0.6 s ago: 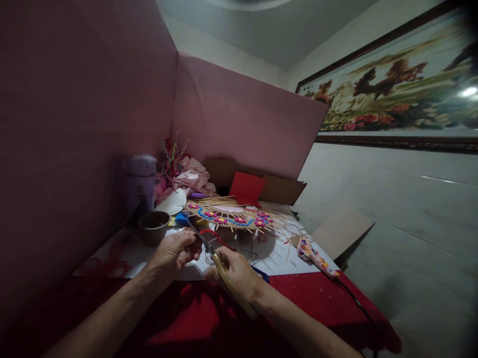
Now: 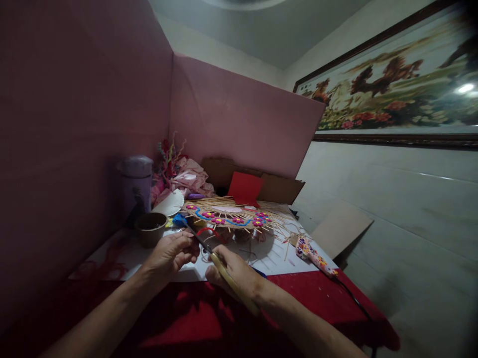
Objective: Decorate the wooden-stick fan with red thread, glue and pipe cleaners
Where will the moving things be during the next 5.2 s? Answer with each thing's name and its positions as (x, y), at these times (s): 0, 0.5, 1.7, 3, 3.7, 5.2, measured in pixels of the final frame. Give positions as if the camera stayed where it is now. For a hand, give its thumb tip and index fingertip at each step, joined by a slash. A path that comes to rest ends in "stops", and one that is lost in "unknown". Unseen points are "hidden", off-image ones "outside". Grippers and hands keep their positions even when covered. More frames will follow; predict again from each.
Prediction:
gold-handled scissors: (219, 265) (251, 270) (313, 265) (276, 254) (287, 259) (287, 259)
short red pipe cleaner piece: (200, 233) (190, 238) (239, 263) (248, 257) (243, 254) (238, 252)
long red pipe cleaner: (210, 232) (215, 238) (268, 256) (272, 242) stops
left hand: (198, 241)/(195, 241) (194, 235)/(186, 237) (249, 274)/(249, 269) (251, 257)/(249, 254) (246, 253)/(242, 259) (242, 247)/(232, 261)
right hand: (199, 274)/(211, 266) (234, 280)/(236, 273) (300, 266)/(307, 267) (278, 250)/(277, 253) (244, 254)/(244, 257) (239, 254)/(235, 254)

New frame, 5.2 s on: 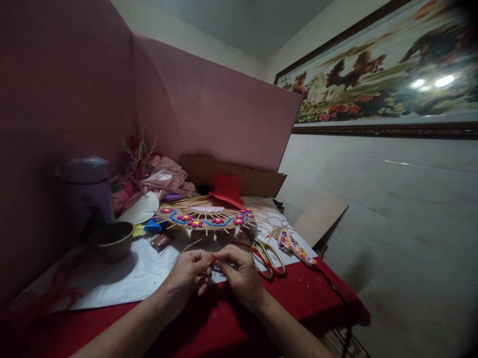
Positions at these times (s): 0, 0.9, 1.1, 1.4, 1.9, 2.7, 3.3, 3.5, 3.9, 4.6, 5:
right hand: (215, 260)/(211, 262) (214, 260)/(213, 262) (213, 261)/(214, 260) (213, 260)/(214, 261) (215, 260)/(210, 267) (214, 262)/(210, 260) (216, 266)/(218, 266) (218, 267)/(217, 269) (219, 263)/(216, 265) (221, 257)/(222, 259) (220, 260)/(222, 263)

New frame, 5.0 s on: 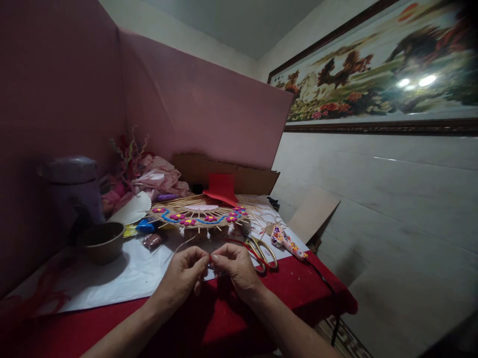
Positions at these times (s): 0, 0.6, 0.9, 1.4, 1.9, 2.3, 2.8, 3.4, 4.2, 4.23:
short red pipe cleaner piece: (210, 258) (210, 256) (209, 257) (209, 255) (209, 257) (211, 256) (211, 254) (209, 255) (250, 247) (255, 245)
left hand: (215, 254)/(208, 268) (215, 255)/(210, 266) (215, 255)/(209, 266) (215, 256)/(210, 261) (215, 256)/(208, 265) (215, 255)/(212, 259) (212, 251)/(209, 252) (213, 253)/(209, 254) (248, 253)/(249, 262) (252, 251)/(255, 260)
right hand: (211, 257)/(213, 259) (211, 256)/(212, 259) (212, 257)/(211, 261) (211, 255)/(210, 259) (212, 259)/(207, 262) (211, 258)/(212, 258) (282, 237)/(280, 233) (285, 242)/(288, 235) (290, 242)/(291, 241) (290, 242)/(291, 241)

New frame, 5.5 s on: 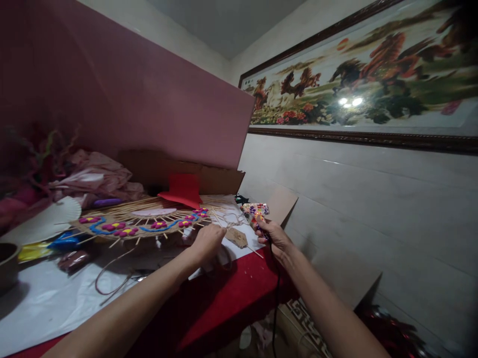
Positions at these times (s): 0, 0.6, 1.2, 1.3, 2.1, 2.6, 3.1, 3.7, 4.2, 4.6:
short red pipe cleaner piece: hidden (216, 266) (208, 259) (207, 260) (204, 256) (206, 257) (200, 249) (201, 249) (207, 259) (207, 260)
floral-patterned glue gun: (257, 213) (252, 213) (252, 222) (251, 223) (266, 206) (264, 194) (246, 220) (227, 249) (223, 244) (222, 245)
left hand: (219, 237)/(223, 239) (210, 269)/(220, 274) (206, 259)/(211, 263) (206, 259)/(211, 263) (203, 256)/(208, 258) (206, 257)/(209, 259) (203, 250)/(202, 249) (204, 248)/(202, 250) (210, 259)/(210, 259) (209, 259)/(208, 259)
right hand: (256, 217)/(258, 221) (250, 215)/(252, 219) (249, 224)/(253, 230) (251, 223)/(253, 229) (266, 208)/(266, 213) (257, 197)/(259, 201) (240, 228)/(243, 230) (218, 259)/(219, 250) (211, 254)/(213, 256) (208, 255)/(210, 257)

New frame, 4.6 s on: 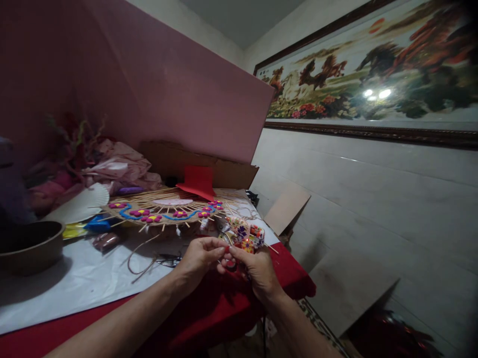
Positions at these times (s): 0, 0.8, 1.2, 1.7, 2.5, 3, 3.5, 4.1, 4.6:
short red pipe cleaner piece: (228, 250) (219, 241) stops
floral-patterned glue gun: (247, 236) (246, 247) (245, 254) (245, 255) (245, 254) (245, 254) (247, 253) (247, 251) (261, 233)
left hand: (231, 248)/(229, 249) (226, 237)/(220, 244) (224, 235)/(217, 241) (224, 235)/(217, 242) (223, 236)/(217, 243) (224, 236)/(217, 243) (224, 237)/(217, 244) (226, 245)/(219, 245) (226, 243)/(219, 246)
right hand: (230, 245)/(231, 247) (234, 254)/(230, 245) (233, 266)/(230, 259) (234, 263)/(230, 251) (234, 262)/(231, 250) (235, 261)/(232, 249) (235, 260)/(233, 247) (234, 258)/(230, 247) (251, 233)/(247, 234)

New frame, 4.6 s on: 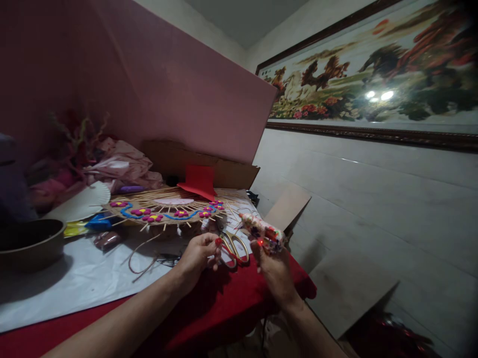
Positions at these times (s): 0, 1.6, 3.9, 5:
short red pipe cleaner piece: (218, 242) (72, 203) hidden (93, 201)
floral-patterned glue gun: (262, 234) (256, 242) stops
left hand: (227, 243)/(220, 246) (70, 202)/(73, 204) unknown
right hand: (252, 234)/(248, 235) (133, 204)/(134, 210) (116, 200)/(119, 201) (115, 200)/(117, 203)

